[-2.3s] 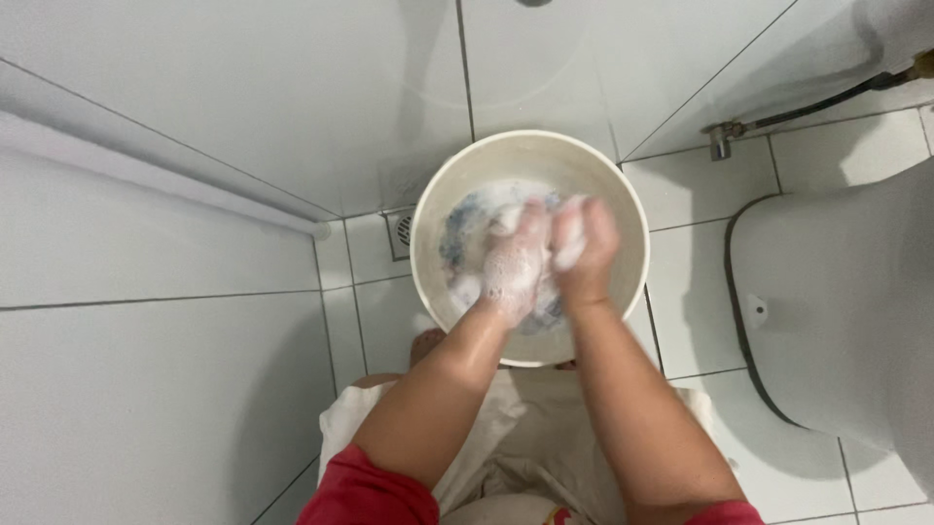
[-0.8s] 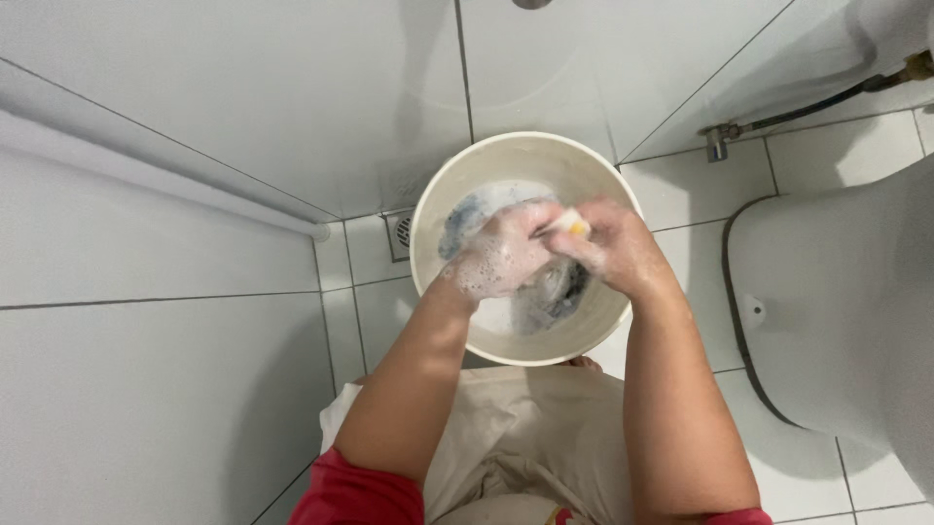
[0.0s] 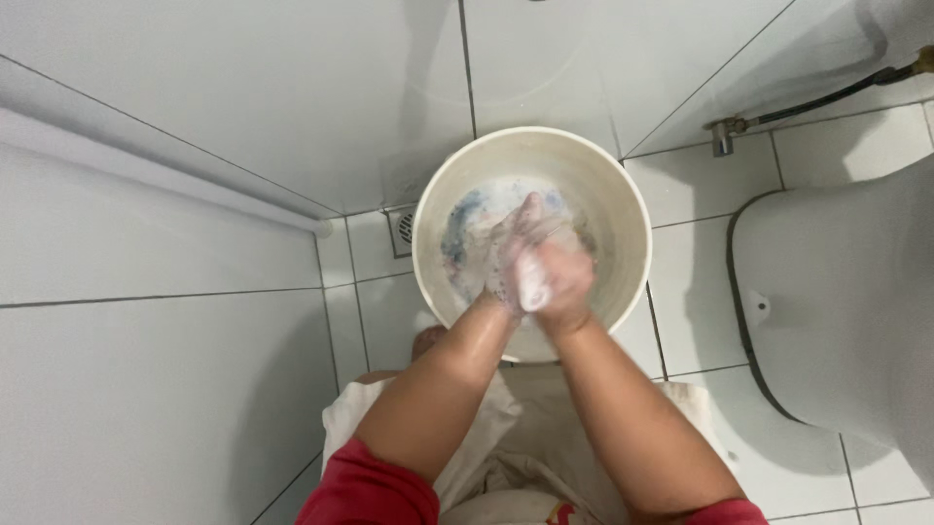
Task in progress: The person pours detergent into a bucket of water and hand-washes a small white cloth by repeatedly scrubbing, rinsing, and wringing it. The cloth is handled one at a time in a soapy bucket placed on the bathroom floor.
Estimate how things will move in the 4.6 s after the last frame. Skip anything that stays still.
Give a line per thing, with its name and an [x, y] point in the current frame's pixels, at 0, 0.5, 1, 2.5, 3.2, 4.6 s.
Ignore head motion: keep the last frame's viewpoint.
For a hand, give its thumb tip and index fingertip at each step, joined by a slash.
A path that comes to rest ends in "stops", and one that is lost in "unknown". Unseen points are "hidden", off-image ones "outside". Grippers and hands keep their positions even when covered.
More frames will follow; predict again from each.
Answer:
small white cloth with colored spots: [534, 255] [565, 232] [570, 223] [543, 252] [619, 231] [510, 230]
left hand: [572, 236]/[563, 215] [545, 231]/[545, 211] [548, 204]/[549, 198] [571, 242]/[566, 215] [566, 241]/[570, 235] [498, 249]/[495, 240]
right hand: [539, 234]/[547, 227] [593, 191]/[605, 185] [627, 212]/[616, 214] [544, 232]/[547, 234] [667, 179]/[655, 187] [505, 274]/[505, 220]

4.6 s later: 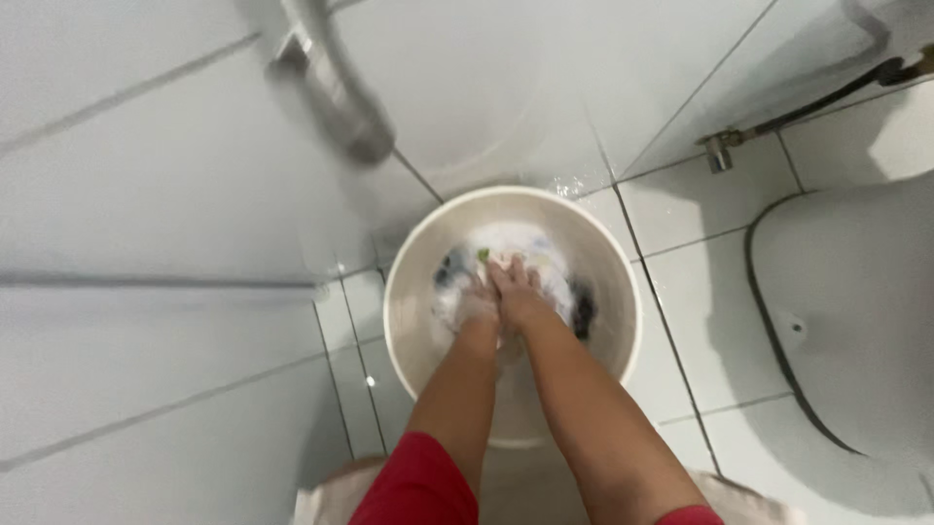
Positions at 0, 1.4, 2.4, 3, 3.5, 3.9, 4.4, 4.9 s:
small white cloth with colored spots: [504, 274] [522, 293] [515, 316] [532, 289] [513, 301] [513, 309] [535, 302] [524, 302]
left hand: [495, 294]/[492, 283] [493, 259]/[525, 262] [485, 272]/[514, 284] [527, 312]/[522, 279] [455, 249]/[482, 259] [497, 272]/[516, 280] [522, 319]/[509, 296] [483, 259]/[507, 275]
right hand: [499, 326]/[494, 268] [565, 245]/[542, 248] [509, 297]/[512, 306] [547, 265]/[546, 262] [509, 312]/[522, 290] [516, 302]/[515, 289] [556, 264]/[555, 255] [516, 297]/[520, 283]

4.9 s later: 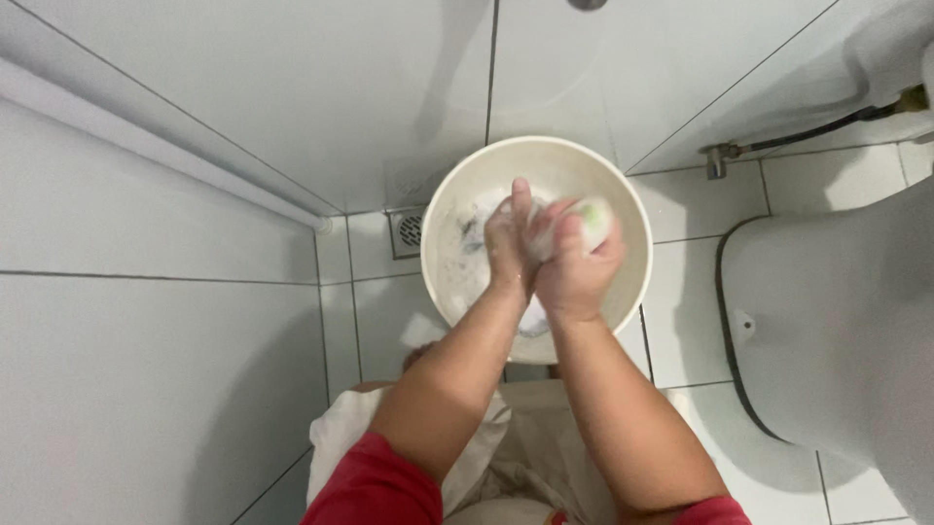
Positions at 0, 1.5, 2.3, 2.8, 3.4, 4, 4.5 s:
small white cloth with colored spots: [562, 227] [558, 233] [580, 222] [562, 210] [583, 232] [556, 208] [557, 237]
left hand: [528, 188]/[538, 213] [533, 188]/[550, 212] [565, 251]/[548, 236] [508, 173]/[525, 187] [582, 227]/[581, 235] [512, 169]/[517, 182] [560, 214]/[564, 208]
right hand: [573, 208]/[572, 201] [569, 209]/[569, 209] [629, 180]/[632, 189] [589, 204]/[587, 189] [607, 182]/[601, 182] [613, 215]/[608, 220] [567, 213]/[562, 220]

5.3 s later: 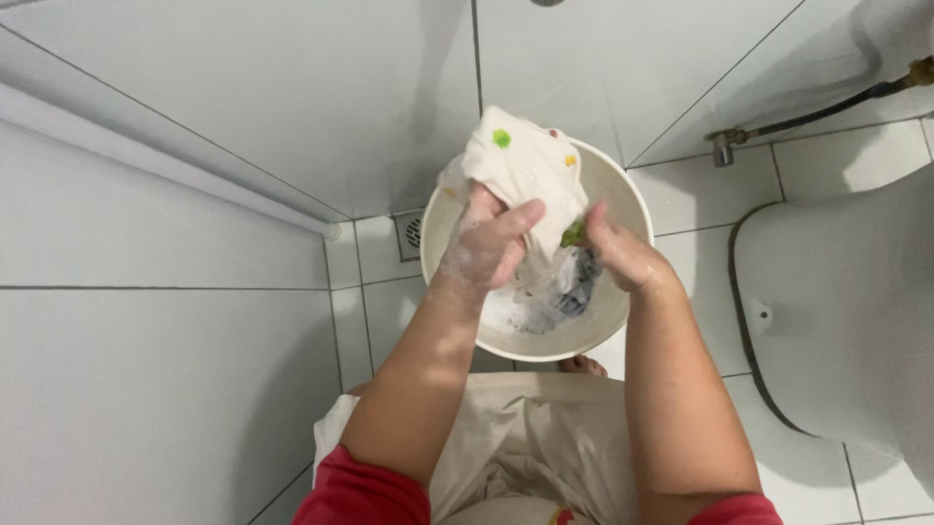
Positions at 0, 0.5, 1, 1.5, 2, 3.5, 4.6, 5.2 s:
small white cloth with colored spots: [528, 181] [558, 231] [554, 218] [569, 214] [545, 211] [523, 224] [561, 223] [550, 255]
left hand: [540, 202]/[526, 136] [518, 202]/[536, 186] [540, 197]/[542, 210] [559, 235]/[551, 225] [517, 188]/[508, 181] [531, 198]/[524, 187] [530, 201]/[547, 215] [571, 232]/[558, 212]
right hand: [590, 208]/[563, 214] [545, 213]/[547, 201] [599, 174]/[592, 188] [607, 199]/[602, 157] [560, 210]/[564, 202] [529, 226]/[552, 215] [536, 220]/[543, 221] [564, 216]/[570, 213]

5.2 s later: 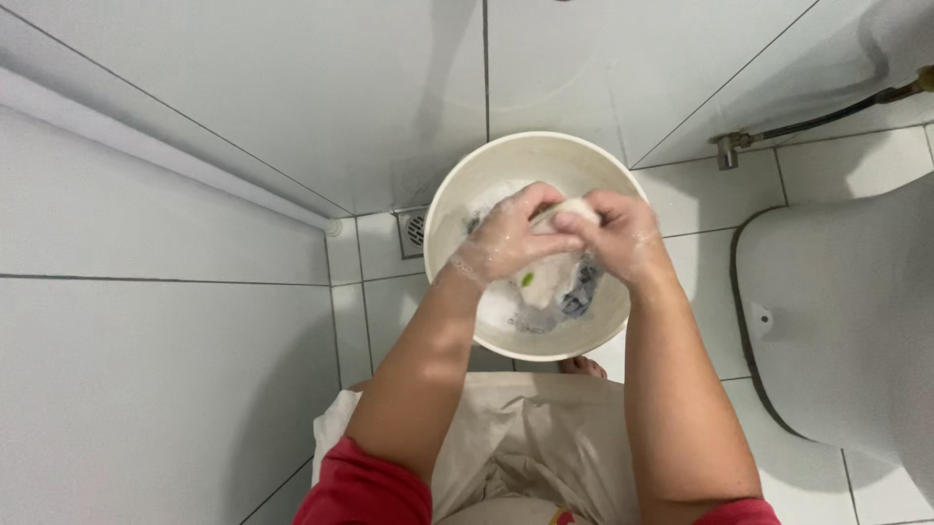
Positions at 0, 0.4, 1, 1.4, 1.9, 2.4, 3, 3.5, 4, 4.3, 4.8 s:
small white cloth with colored spots: [555, 254] [557, 233] [559, 246] [563, 225] [571, 233] [550, 194] [577, 209] [545, 234] [576, 205] [546, 216] [580, 224]
left hand: [576, 230]/[563, 211] [534, 182]/[552, 198] [574, 201]/[589, 196] [533, 193]/[543, 204] [563, 205]/[571, 210] [550, 184]/[549, 170] [549, 200]/[558, 196] [545, 196]/[563, 208] [582, 222]/[592, 196] [533, 183]/[536, 174] [570, 210]/[565, 215]
right hand: [569, 215]/[575, 212] [585, 203]/[577, 215] [559, 211]/[572, 182] [644, 195]/[618, 190] [584, 188]/[581, 194] [545, 236]/[565, 162] [595, 202]/[618, 155] [553, 217]/[559, 217] [575, 193]/[589, 186] [563, 232]/[563, 205] [583, 201]/[583, 204]

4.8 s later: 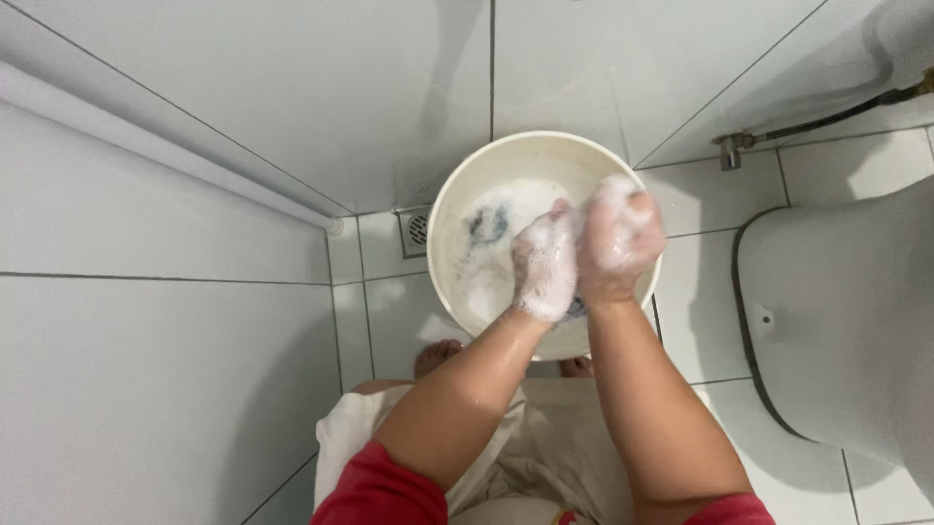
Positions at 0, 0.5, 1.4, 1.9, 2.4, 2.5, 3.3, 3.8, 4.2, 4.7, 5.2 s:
small white cloth with colored spots: [584, 226] [584, 234] [540, 232] [578, 209] [534, 227] [528, 213] [556, 234] [535, 193] [530, 229] [561, 234] [561, 210]
left hand: [573, 212]/[568, 217] [598, 261]/[580, 234] [570, 215]/[553, 191] [556, 237]/[549, 208] [532, 181]/[525, 176] [505, 167]/[487, 167] [584, 216]/[576, 218] [505, 174]/[507, 144] [537, 199]/[505, 172] [561, 217]/[562, 212] [567, 254]/[577, 201]
right hand: [588, 203]/[588, 206] [611, 191]/[613, 179] [559, 217]/[576, 207] [653, 180]/[633, 161] [566, 252]/[575, 202] [567, 242]/[576, 215] [603, 181]/[604, 190] [557, 239]/[575, 174] [535, 237]/[553, 210] [563, 197]/[596, 163] [576, 206]/[579, 178]

